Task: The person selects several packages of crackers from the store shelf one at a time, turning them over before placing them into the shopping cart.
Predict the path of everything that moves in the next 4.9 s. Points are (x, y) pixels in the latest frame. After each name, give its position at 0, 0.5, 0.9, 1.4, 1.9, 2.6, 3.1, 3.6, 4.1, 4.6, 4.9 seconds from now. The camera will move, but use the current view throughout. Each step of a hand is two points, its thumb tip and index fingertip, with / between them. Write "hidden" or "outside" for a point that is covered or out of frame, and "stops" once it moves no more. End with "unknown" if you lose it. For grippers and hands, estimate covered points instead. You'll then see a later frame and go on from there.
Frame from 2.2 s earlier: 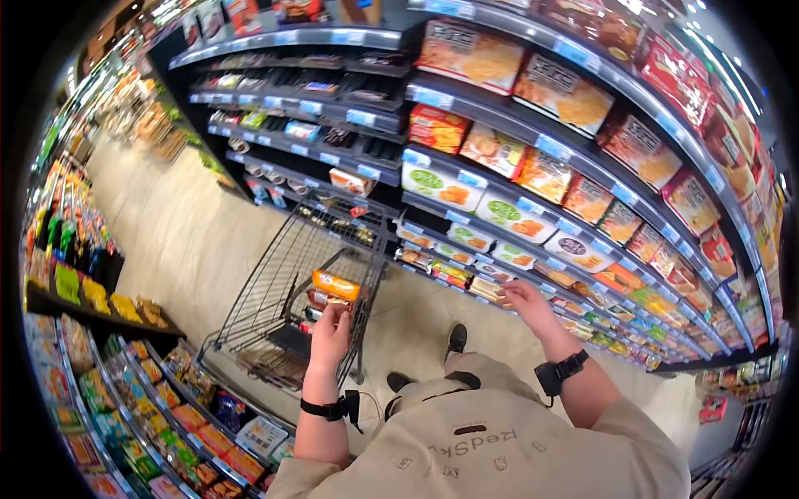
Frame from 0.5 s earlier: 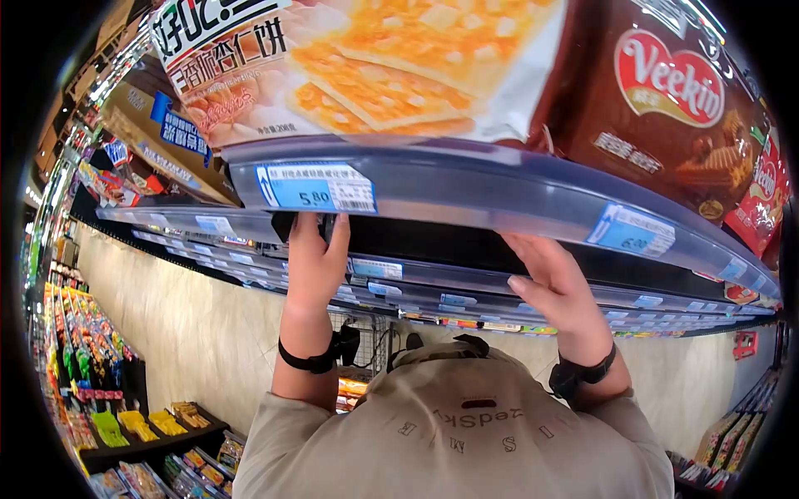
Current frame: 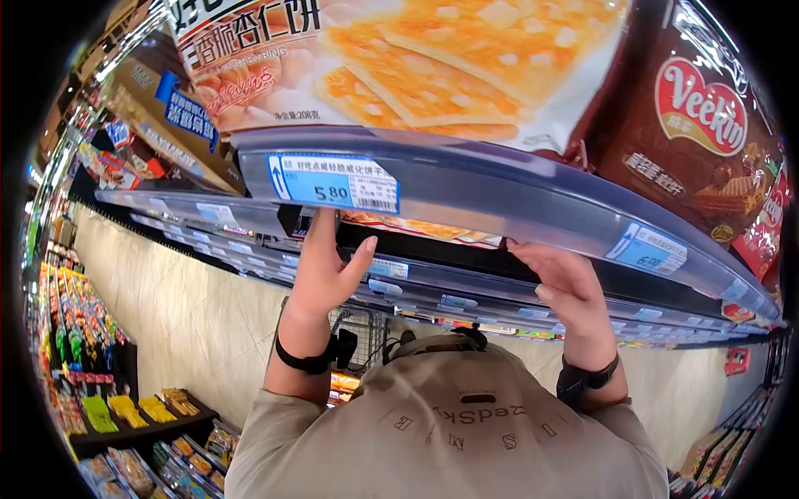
red and white cracker package: (418, 228) (438, 275) (418, 401) (337, 483) outside (286, 441) (327, 386) (338, 366) (348, 363) (357, 363) (357, 356)
left hand: (371, 238)/(349, 186) (397, 355)/(349, 316) (392, 446)/(359, 432) outside outside (276, 475)/(262, 465) (315, 395)/(319, 394) (340, 367)/(337, 377) (355, 370)/(350, 377) (357, 381)/(353, 379) (331, 414)/(333, 412)
right hand: (535, 293)/(522, 244) (581, 347)/(558, 328) (540, 403)/(508, 399) (394, 479)/(370, 471) outside/(300, 494) (285, 441)/(286, 442) (319, 379)/(319, 377) (337, 370)/(340, 360) (342, 368)/(345, 365) (354, 364)/(355, 360) (356, 367)/(355, 363)

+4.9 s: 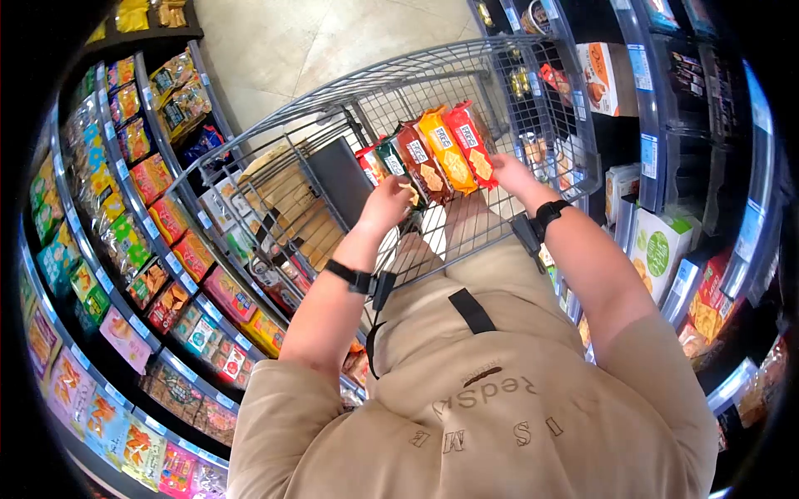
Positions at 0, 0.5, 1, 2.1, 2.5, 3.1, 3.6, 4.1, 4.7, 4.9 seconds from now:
dark green and white cracker package: (703, 435) (703, 435) (703, 435) (703, 435) (703, 435) (703, 435) (696, 435) (692, 443) (632, 482) (597, 483)
left hand: (409, 190)/(408, 183) (294, 290)/(287, 274) (306, 303)/(305, 285) (548, 453)/(558, 451) (575, 461)/(576, 461) (670, 448)/(668, 445) (717, 428)/(726, 424) (704, 436)/(717, 434) (607, 492)/(629, 494) (563, 492)/(581, 496)
right hand: (488, 167)/(486, 157) (496, 200)/(494, 193) (527, 316)/(520, 296) (571, 456)/(570, 453) (578, 472)/(572, 470) (620, 469)/(616, 467) (663, 465)/(676, 460) (657, 468)/(673, 462) (616, 481)/(626, 477) (599, 477)/(603, 474)

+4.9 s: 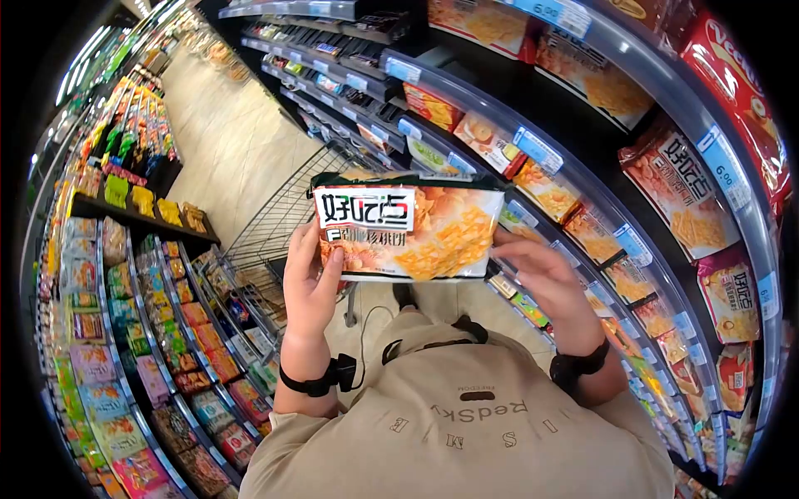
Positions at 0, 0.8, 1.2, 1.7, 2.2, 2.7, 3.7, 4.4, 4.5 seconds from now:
dark green and white cracker package: (408, 228) (239, 291) (241, 307) (263, 267) (311, 195) (340, 197) (355, 207) stops
left hand: (337, 249)/(325, 216) (223, 309)/(219, 300) (219, 316)/(213, 305) (241, 283)/(244, 280) (297, 221)/(303, 223) (352, 208)/(361, 210) (281, 245)/(289, 243) (248, 302)/(250, 297) (253, 295)/(255, 290)
right hand: (520, 273)/(496, 253) (271, 285)/(269, 255) (257, 287)/(268, 268) (274, 241)/(281, 244) (318, 177)/(322, 177) (335, 185)/(332, 179) (351, 215)/(355, 218) (348, 243)/(352, 243) (357, 250)/(360, 248)

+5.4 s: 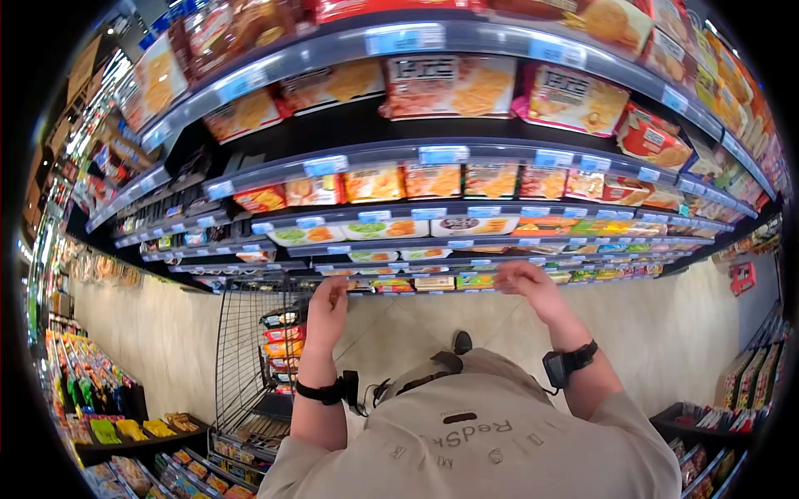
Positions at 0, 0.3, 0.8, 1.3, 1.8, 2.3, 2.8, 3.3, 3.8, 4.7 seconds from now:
brown and white cracker package: (449, 87) (449, 87) (449, 87) (438, 96) (425, 107) (376, 207) (304, 339) (242, 408) (245, 408) (253, 307)
left hand: (342, 290)/(344, 279) (400, 245)/(402, 230) (376, 141)/(379, 118) (397, 99)/(395, 92) (362, 100)/(355, 80) (319, 252)/(298, 224) (269, 369)/(264, 357) (231, 443)/(223, 432) (232, 436)/(230, 431) (267, 317)/(274, 313)
right hand: (512, 274)/(501, 265) (565, 249)/(555, 234) (554, 170)/(543, 136) (510, 113)/(510, 87) (511, 125)/(496, 100) (485, 210)/(461, 165) (350, 325)/(337, 312) (246, 378)/(251, 369) (238, 381)/(245, 376) (233, 300)/(229, 296)

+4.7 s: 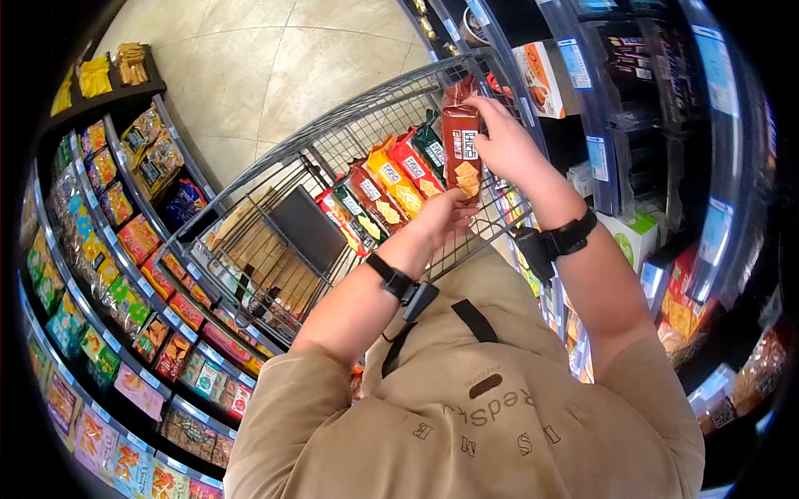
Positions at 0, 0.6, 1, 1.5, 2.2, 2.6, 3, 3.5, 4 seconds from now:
left hand: (464, 193)/(475, 198) (477, 184)/(485, 188) (405, 188)/(418, 188) (291, 292)/(305, 280) (324, 322)/(335, 311) (429, 324)/(438, 313) (556, 391)/(560, 389) (615, 469)/(621, 468) (637, 455)/(653, 450)
right hand: (477, 130)/(471, 100) (461, 141)/(449, 108) (480, 174)/(477, 146) (474, 187)/(477, 181) (530, 361)/(532, 348) (536, 405)/(540, 394) (554, 420)/(558, 415) (603, 468)/(613, 471) (616, 467)/(624, 467)

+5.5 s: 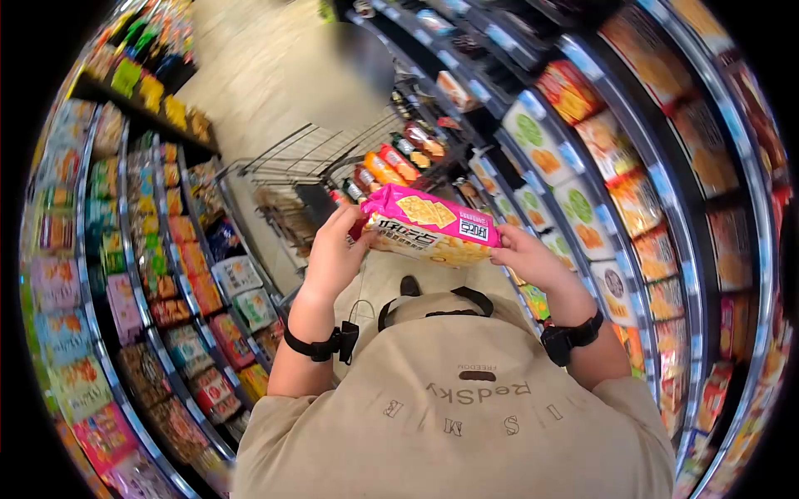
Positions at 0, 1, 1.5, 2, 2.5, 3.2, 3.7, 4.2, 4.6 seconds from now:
brown and white cracker package: (423, 138) (423, 138) (423, 138) (423, 138) (425, 143) (398, 125) (340, 135) (440, 237) (544, 251)
pink and white cracker package: (428, 226) (336, 163) (341, 160) stops
left hand: (373, 234)/(366, 211) (315, 185)/(306, 179) (329, 178)/(322, 177) (340, 178)/(333, 176) (400, 131)/(398, 122) (386, 112)/(373, 109) (326, 132)/(312, 104) (444, 234)/(463, 194) (509, 220)/(510, 181)
right hand: (491, 250)/(485, 233) (361, 145)/(366, 141) (356, 146)/(356, 140) (402, 142)/(399, 141) (439, 145)/(437, 150) (423, 127)/(420, 129) (392, 121)/(390, 113) (458, 246)/(447, 208) (578, 268)/(589, 241)

